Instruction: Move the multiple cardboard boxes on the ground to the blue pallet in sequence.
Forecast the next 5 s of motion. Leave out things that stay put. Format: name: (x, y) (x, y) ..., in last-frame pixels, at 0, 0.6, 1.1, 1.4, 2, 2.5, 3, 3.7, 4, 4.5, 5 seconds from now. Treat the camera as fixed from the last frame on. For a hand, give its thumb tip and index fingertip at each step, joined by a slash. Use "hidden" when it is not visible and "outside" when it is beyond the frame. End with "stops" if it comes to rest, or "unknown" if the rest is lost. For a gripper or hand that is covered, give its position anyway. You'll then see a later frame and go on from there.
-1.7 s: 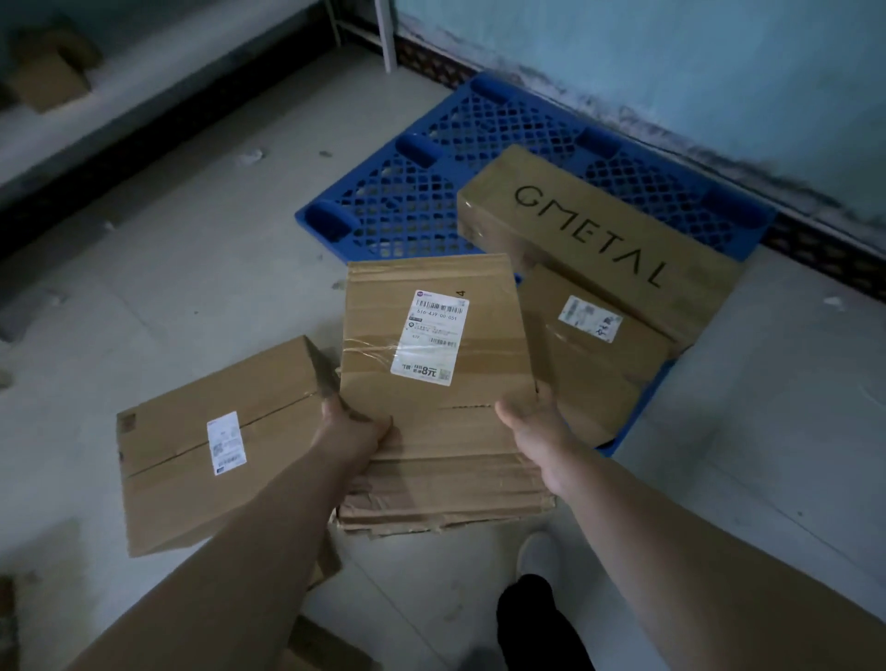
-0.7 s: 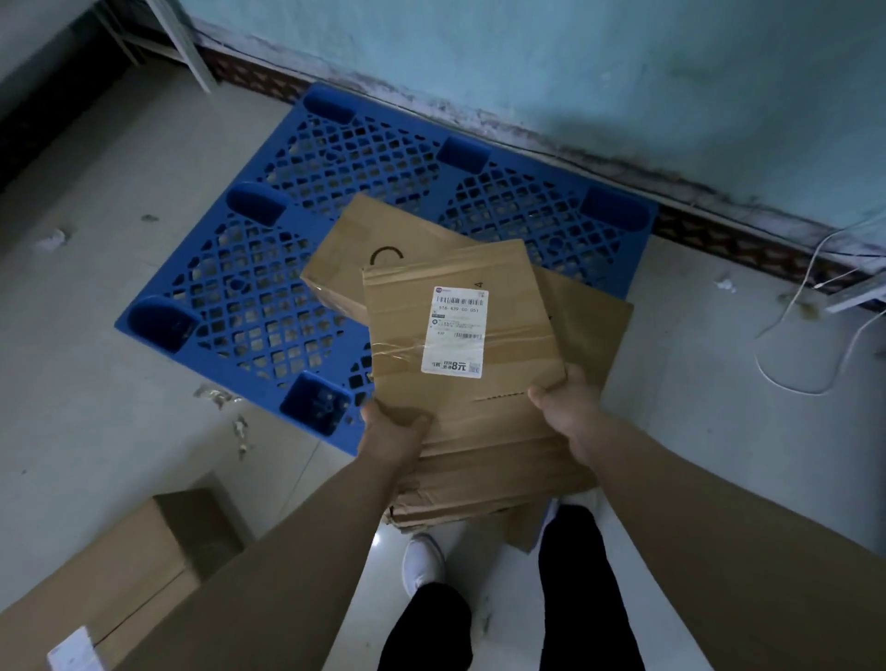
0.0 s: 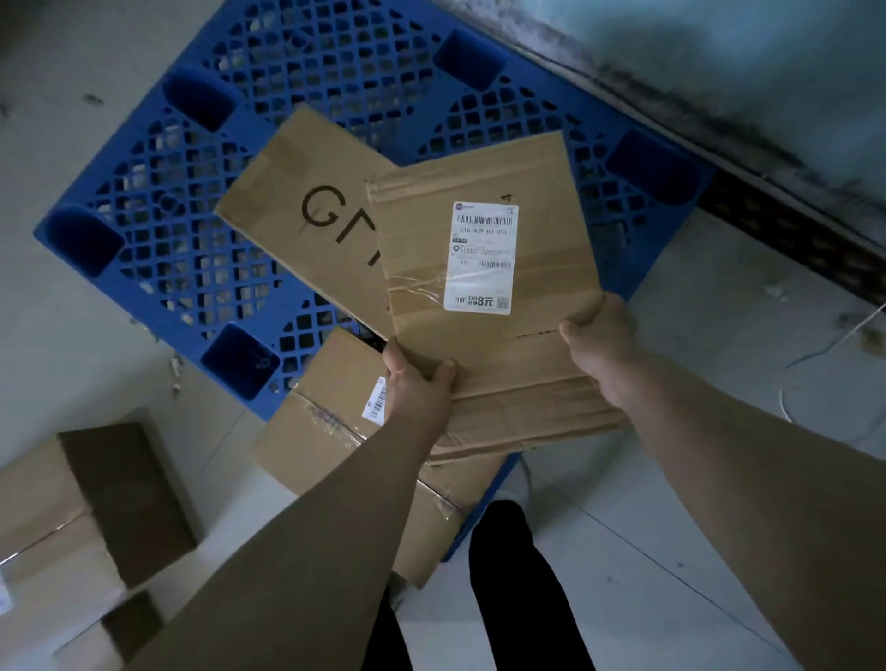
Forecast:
crumpled cardboard box: (491, 291) (489, 306) (368, 536) stops
left hand: (447, 362)/(398, 337) (344, 367)/(352, 370) outside outside outside outside outside outside outside outside outside
right hand: (566, 321)/(591, 300) (486, 358)/(469, 341) outside outside outside outside outside outside outside outside outside

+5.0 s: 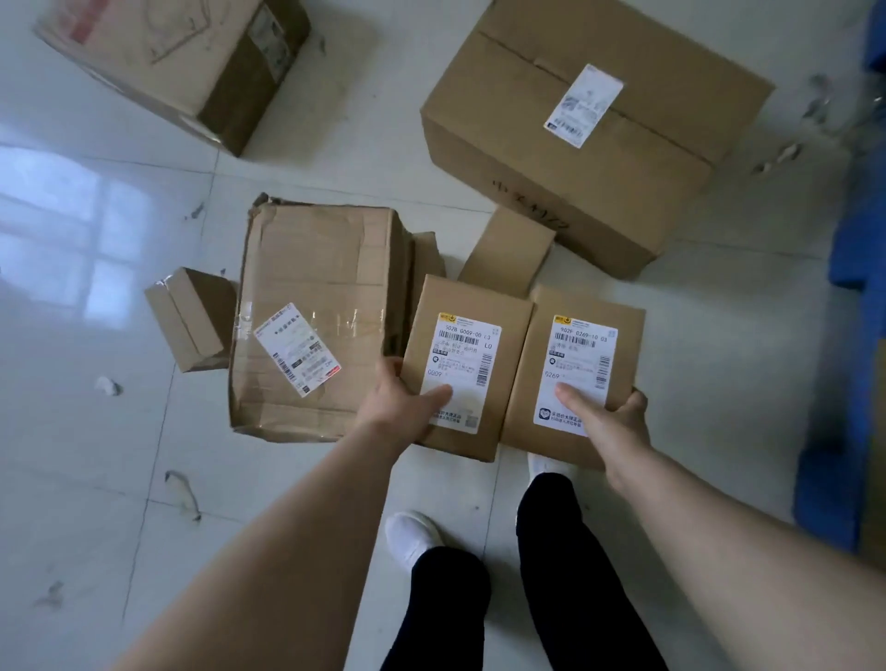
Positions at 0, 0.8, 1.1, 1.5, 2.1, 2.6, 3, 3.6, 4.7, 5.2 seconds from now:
small cardboard box with yellow-marked label: (464, 367) (531, 384) stops
small cardboard box with yellow-marked label: (574, 376) (626, 385) stops
worn cardboard box with shiny tape: (318, 321) (321, 314) (269, 292) (272, 232) stops
square CHANDO cardboard box: (426, 263) (426, 263) (426, 263) (351, 330) (354, 332) (384, 353) (503, 307) outside outside outside
left hand: (453, 385)/(411, 365) (391, 392)/(404, 365) (313, 386)/(310, 350) (308, 386)/(293, 389) (305, 368)/(287, 374) (308, 374)/(276, 378) (347, 277)/(309, 277) outside outside outside
right hand: (557, 385)/(609, 385) (478, 384)/(477, 372) (420, 387)/(425, 374) (422, 369)/(460, 351) (437, 348)/(461, 342) (494, 355)/(533, 347) (674, 351)/(701, 358) outside outside outside

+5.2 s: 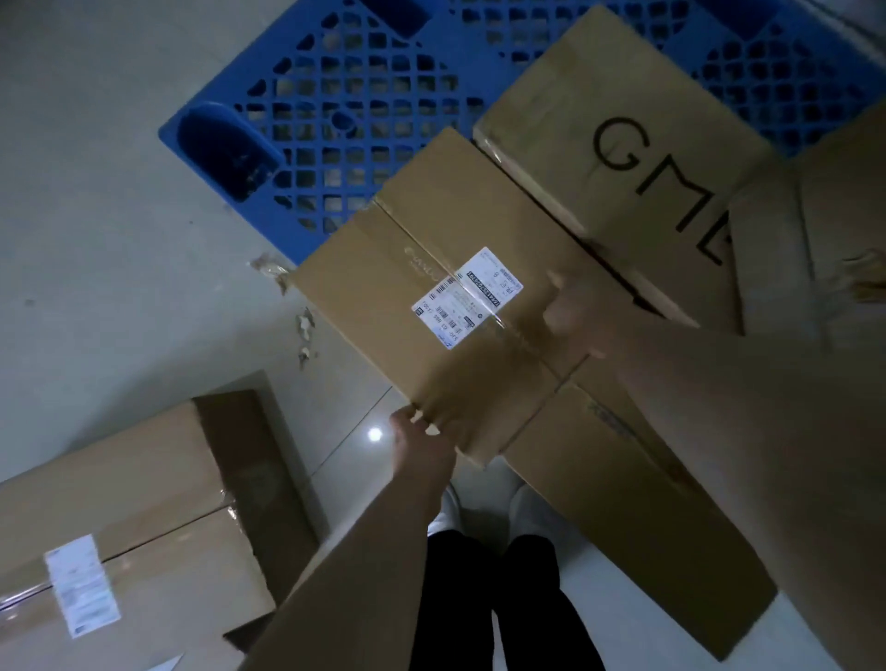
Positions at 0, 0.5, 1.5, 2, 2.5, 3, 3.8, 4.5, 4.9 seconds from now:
square CHANDO cardboard box: (464, 297) (464, 296) (483, 304) stops
cardboard box with handwriting on label: (644, 505) (644, 505) (652, 477) (655, 466) (649, 460) stops
left hand: (451, 426)/(418, 412) (436, 377)/(388, 360) unknown
right hand: (555, 302)/(555, 266) (523, 395)/(558, 328) unknown

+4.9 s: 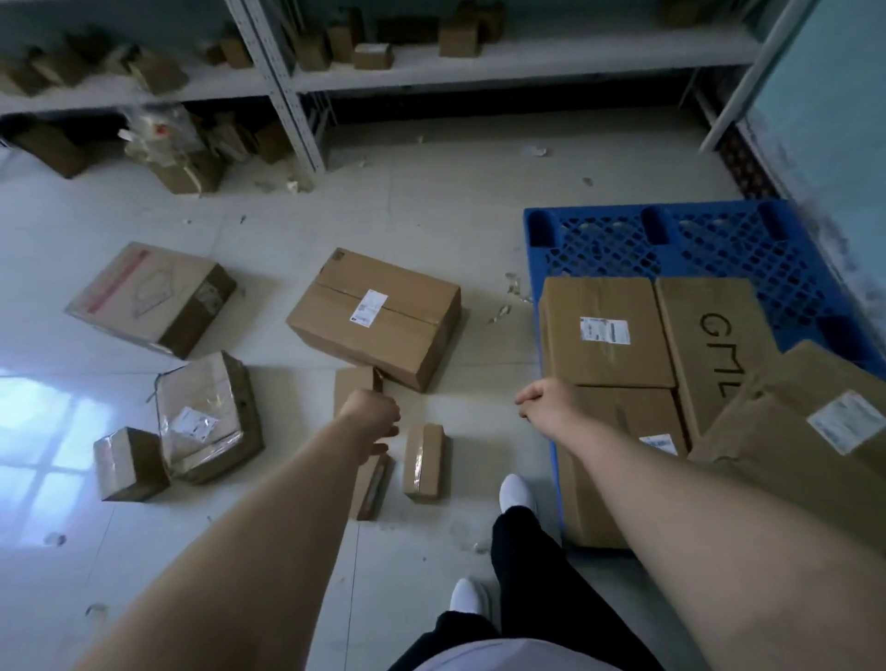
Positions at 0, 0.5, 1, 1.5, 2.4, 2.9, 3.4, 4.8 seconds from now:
large cardboard box with QR code: (374, 315) (374, 315) (374, 315) (374, 315) (368, 308) (382, 261) (407, 184) (678, 262)
left hand: (393, 412)/(403, 411) (390, 309)/(396, 310) (350, 282)/(348, 276) (372, 323)/(376, 327) (377, 334)/(372, 357) (369, 281)/(352, 303) (380, 190)/(357, 210) (633, 226)/(629, 214)
right hand: (522, 409)/(512, 409) (508, 273)/(496, 273) (430, 227)/(427, 236) (415, 272)/(417, 277) (412, 283)/(427, 279) (418, 235)/(441, 247) (453, 167)/(476, 182) (672, 303)/(675, 339)

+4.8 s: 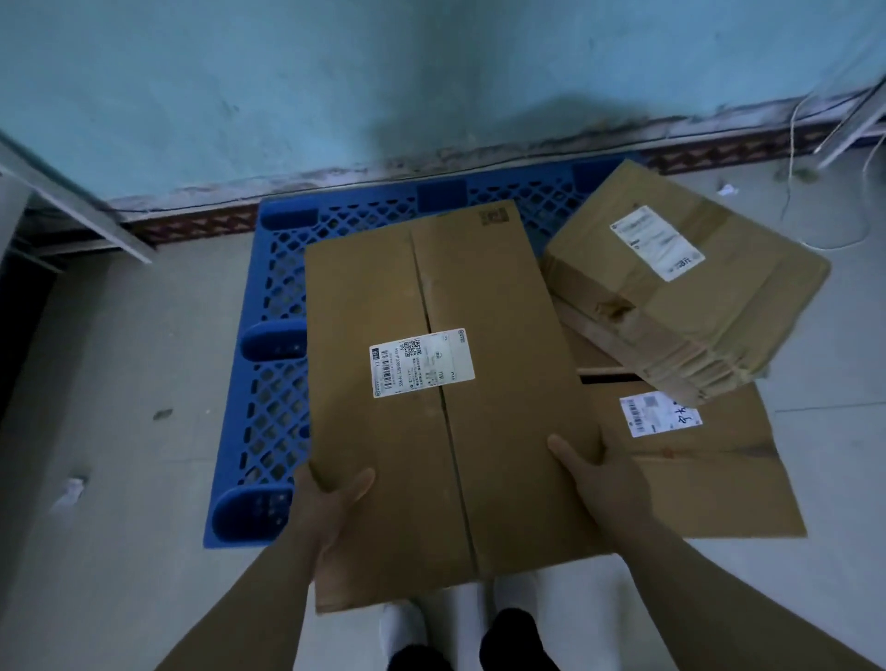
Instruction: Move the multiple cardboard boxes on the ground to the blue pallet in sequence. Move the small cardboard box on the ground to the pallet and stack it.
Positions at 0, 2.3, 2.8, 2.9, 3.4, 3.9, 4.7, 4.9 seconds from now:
large cardboard box with QR code: (443, 394) (458, 405) (458, 382) (458, 384) (459, 359) stops
right hand: (553, 435)/(589, 423) (594, 570)/(617, 541) (575, 530)/(598, 503) (578, 537)/(598, 509) (615, 583)/(588, 539) outside unknown

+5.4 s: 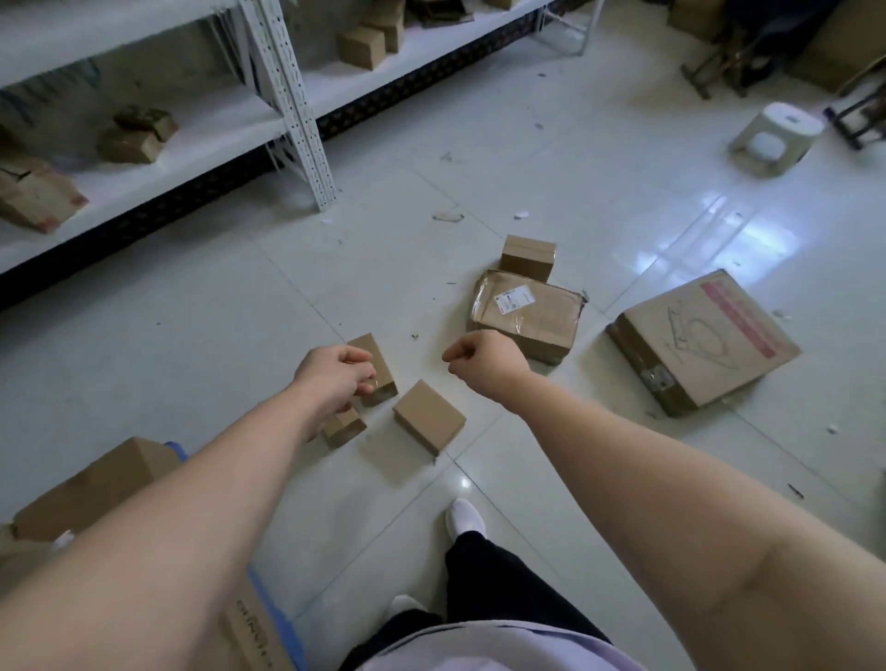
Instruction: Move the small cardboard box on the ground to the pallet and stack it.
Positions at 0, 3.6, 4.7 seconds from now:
crumpled cardboard box: hidden (5, 643) (54, 640)
left hand: (367, 365)/(373, 360) outside outside
right hand: (461, 361)/(444, 360) outside outside

